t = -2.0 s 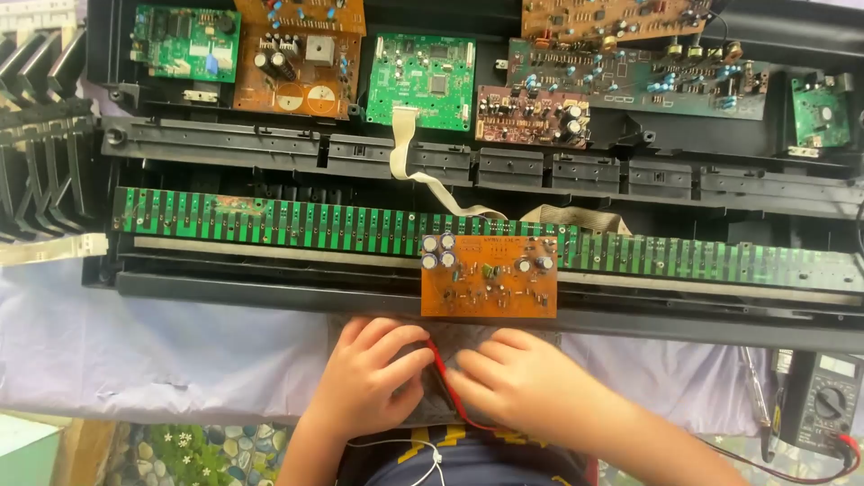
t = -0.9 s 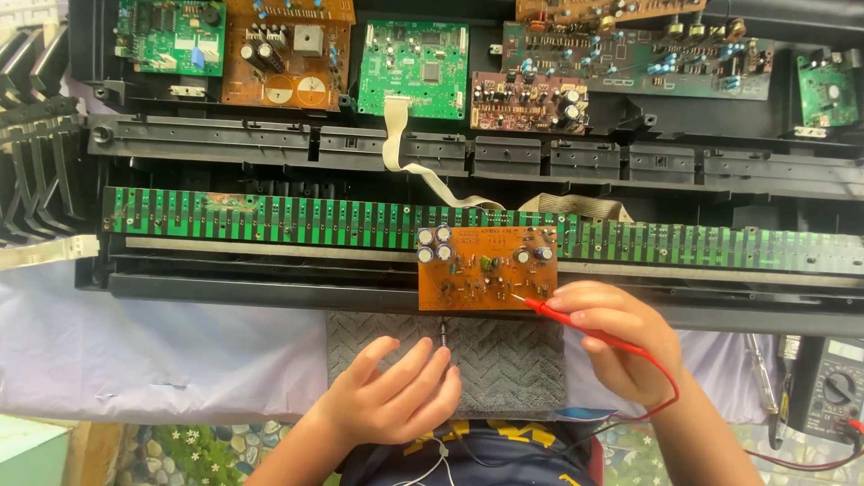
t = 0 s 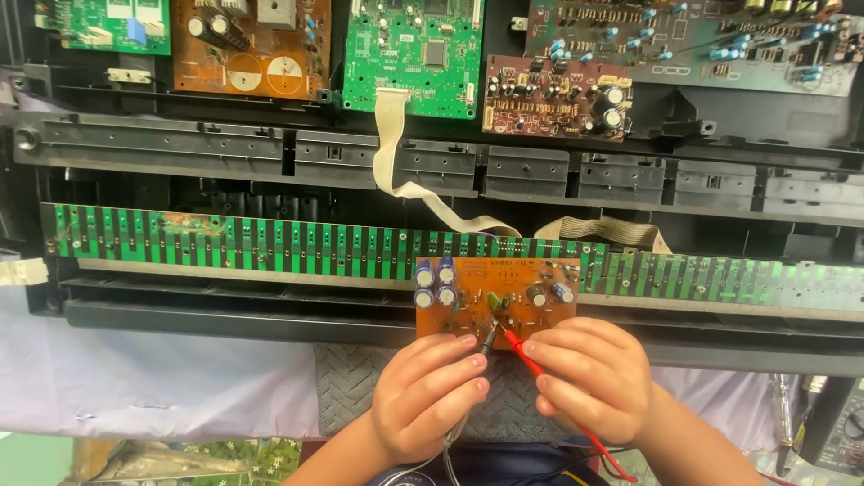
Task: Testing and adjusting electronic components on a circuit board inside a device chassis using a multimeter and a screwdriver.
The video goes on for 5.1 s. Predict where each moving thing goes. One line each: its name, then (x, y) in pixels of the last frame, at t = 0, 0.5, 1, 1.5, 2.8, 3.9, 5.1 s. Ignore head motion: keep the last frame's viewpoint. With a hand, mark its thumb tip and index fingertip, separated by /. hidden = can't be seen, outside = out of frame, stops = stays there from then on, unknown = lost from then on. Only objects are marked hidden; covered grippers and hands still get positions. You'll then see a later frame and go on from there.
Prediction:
red multimeter probe: (532, 366) (531, 364) (541, 361) (551, 368) (597, 353) stops
black multimeter probe: (477, 371) (475, 363) (481, 361) (450, 374) (451, 368) stops
left hand: (486, 389)/(485, 382) (491, 393)/(481, 385) (493, 392)/(484, 389) (464, 396)/(461, 394) (465, 396)/(463, 398) (466, 391)/(461, 389) (462, 382)/(463, 383)
right hand: (528, 400)/(544, 381) (532, 411)/(547, 386) (546, 402)/(560, 382) (554, 415)/(566, 387) (619, 390)/(624, 366) (599, 385)/(608, 366) (607, 380)/(612, 362)

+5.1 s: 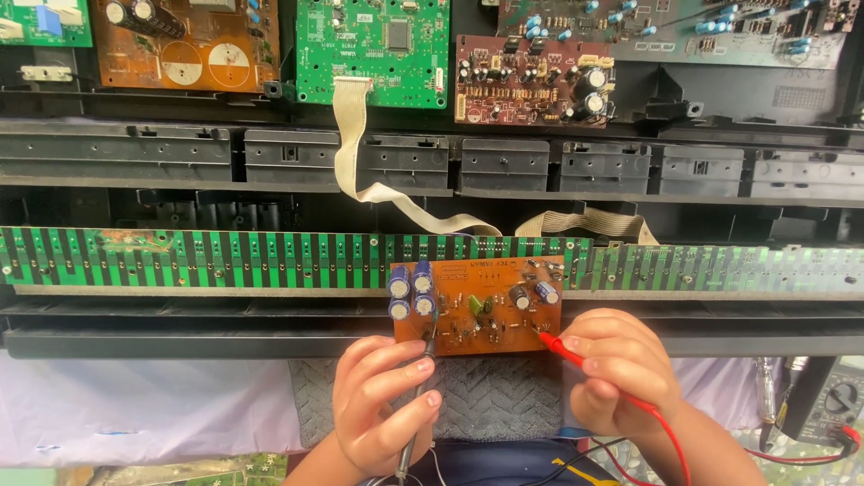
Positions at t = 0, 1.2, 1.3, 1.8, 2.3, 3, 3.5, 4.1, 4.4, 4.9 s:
red multimeter probe: (574, 359) (596, 357) (594, 358) (555, 355) (557, 345) (536, 350) (537, 345) (578, 337) (545, 354) (578, 340)
black multimeter probe: (424, 375) (420, 370) (421, 367) (426, 370) (434, 363) (434, 362) (441, 353) (435, 357) (420, 366) (412, 367)
left hand: (439, 392)/(439, 395) (438, 391)/(435, 393) (438, 390)/(435, 392) (444, 391)/(444, 394) (444, 406)/(449, 400) (446, 406)/(454, 389) (452, 397)/(460, 381) (447, 395)/(454, 387) (436, 402)/(436, 403) (424, 376)/(423, 385)
right hand: (586, 382)/(592, 363) (627, 382)/(619, 358) (626, 384)/(621, 361) (560, 389)/(569, 374) (566, 385)/(569, 357) (543, 408)/(545, 370) (534, 392)/(541, 366) (593, 369)/(594, 346) (548, 414)/(547, 384) (607, 385)/(600, 353)

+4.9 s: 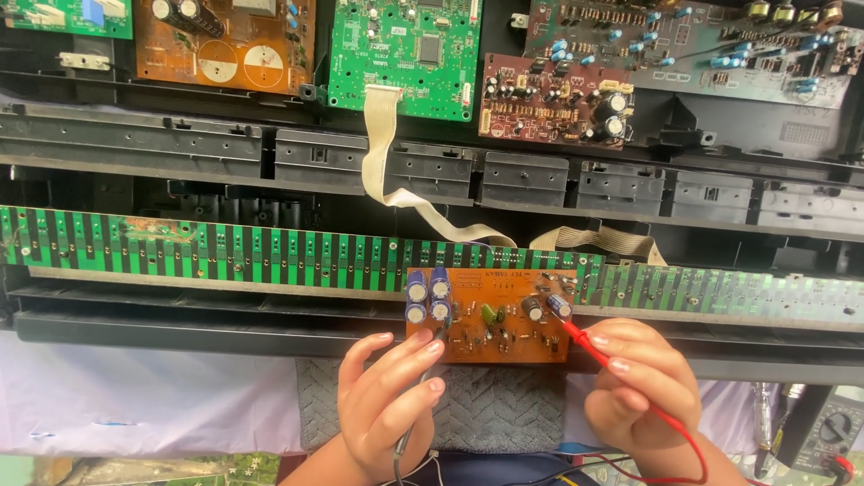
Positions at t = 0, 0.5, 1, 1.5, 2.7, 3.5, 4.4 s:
red multimeter probe: (594, 351) (595, 321) (613, 304) (618, 311) outside hidden hidden
clear screwdriver with brass cap: (763, 416) (763, 416) (763, 416) (763, 416) (763, 416) (785, 423) (807, 459)
left hand: (439, 380)/(440, 388) (439, 382)/(438, 387) (438, 380)/(439, 388) (438, 383)/(439, 390) outside (410, 410)/(421, 402) (500, 379)/(530, 329)
right hand: (624, 396)/(616, 365) (638, 352)/(624, 329) (649, 325)/(637, 306) (643, 332)/(635, 318) outside (773, 439)/(808, 430) outside/(844, 480)

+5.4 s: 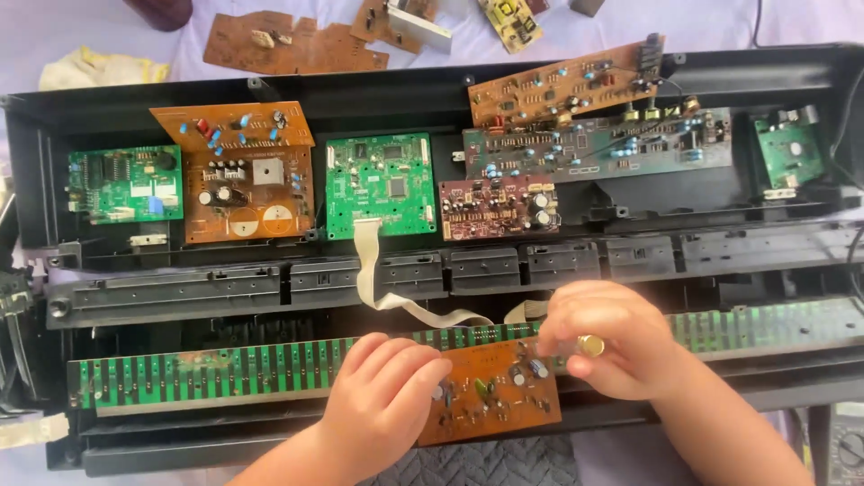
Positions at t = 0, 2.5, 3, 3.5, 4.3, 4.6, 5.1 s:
clear screwdriver with brass cap: (574, 346) hidden hidden (640, 353) (590, 326) (620, 331) (625, 317)
left hand: (432, 379)/(446, 363) (438, 404)/(437, 404) (437, 406)/(436, 403) (455, 407)/(450, 368) (472, 391)/(451, 367) (472, 383)/(451, 367) (467, 385)/(452, 371)

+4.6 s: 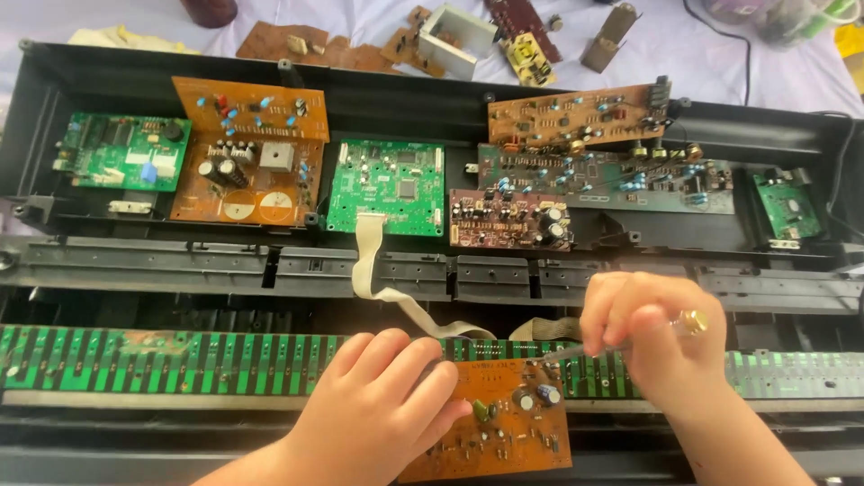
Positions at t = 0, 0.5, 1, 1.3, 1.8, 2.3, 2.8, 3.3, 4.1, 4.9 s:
clear screwdriver with brass cap: (614, 342) (617, 334) (614, 336) (612, 325) (639, 332) (628, 335) (656, 400) (643, 405) (632, 410) (613, 368)
right hand: (641, 306)/(624, 346) (637, 284)/(637, 330) (628, 280)/(624, 328) (630, 265)/(624, 317) (684, 282)/(644, 317) (664, 284)/(644, 321) (718, 411)/(645, 409) (692, 424)/(632, 418) (660, 425)/(618, 418) (634, 335)/(609, 363)

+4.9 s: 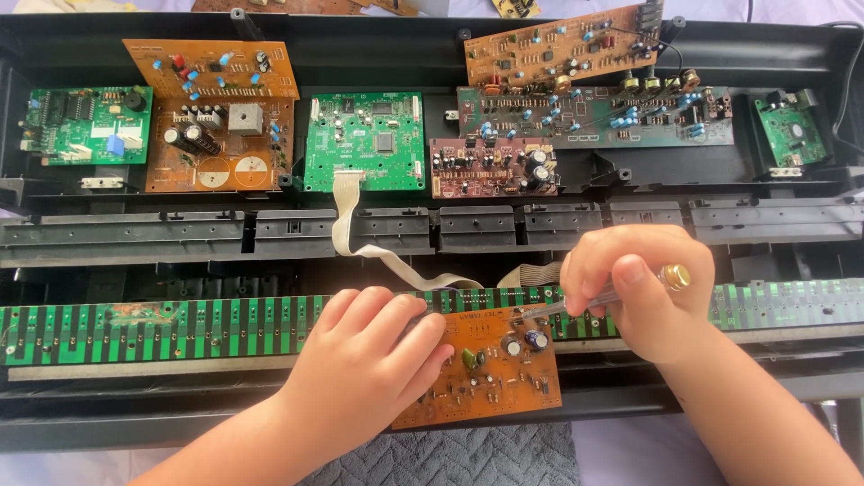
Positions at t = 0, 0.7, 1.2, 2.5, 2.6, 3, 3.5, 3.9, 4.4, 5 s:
clear screwdriver with brass cap: (598, 298) (612, 315) (604, 324) (585, 337) (573, 345) (572, 343) (568, 358) (563, 358) (561, 368) (562, 367)
right hand: (619, 261)/(595, 295) (639, 300)/(601, 330) (630, 318)/(594, 343) (609, 389)/(568, 337) (591, 408)/(554, 354) (552, 391)/(545, 329) (585, 433)/(542, 347) (513, 396)/(521, 333) (506, 364)/(512, 357) (505, 365)/(509, 359)

